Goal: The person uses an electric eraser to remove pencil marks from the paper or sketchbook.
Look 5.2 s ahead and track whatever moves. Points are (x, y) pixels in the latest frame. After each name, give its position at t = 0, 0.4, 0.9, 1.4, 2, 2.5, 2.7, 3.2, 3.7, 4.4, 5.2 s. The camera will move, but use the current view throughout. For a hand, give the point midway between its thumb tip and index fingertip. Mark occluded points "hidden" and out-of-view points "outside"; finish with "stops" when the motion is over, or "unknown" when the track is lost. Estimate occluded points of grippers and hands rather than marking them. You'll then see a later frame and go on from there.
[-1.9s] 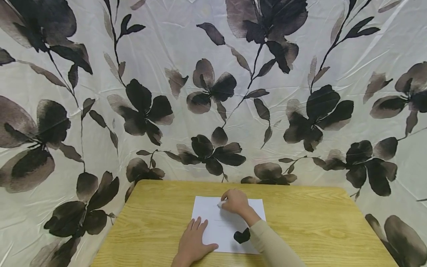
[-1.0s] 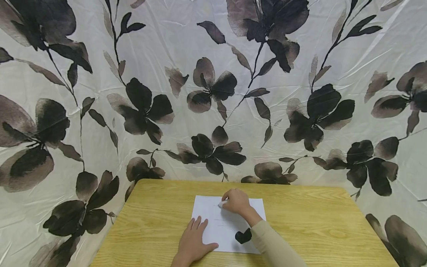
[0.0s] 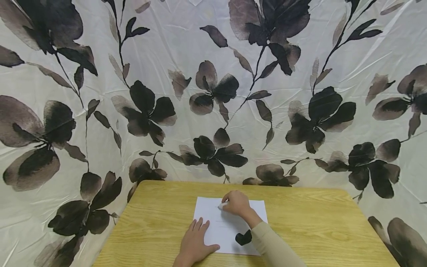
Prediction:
white electric eraser: (223, 205) (223, 204) (221, 205) (221, 205) (220, 205) (220, 205) (219, 205) (235, 202) (263, 211) (266, 222) (264, 220)
right hand: (217, 204) (216, 203) (215, 204) (215, 204) (214, 204) (214, 203) (214, 203) (228, 201) (254, 211) (257, 220) (256, 219)

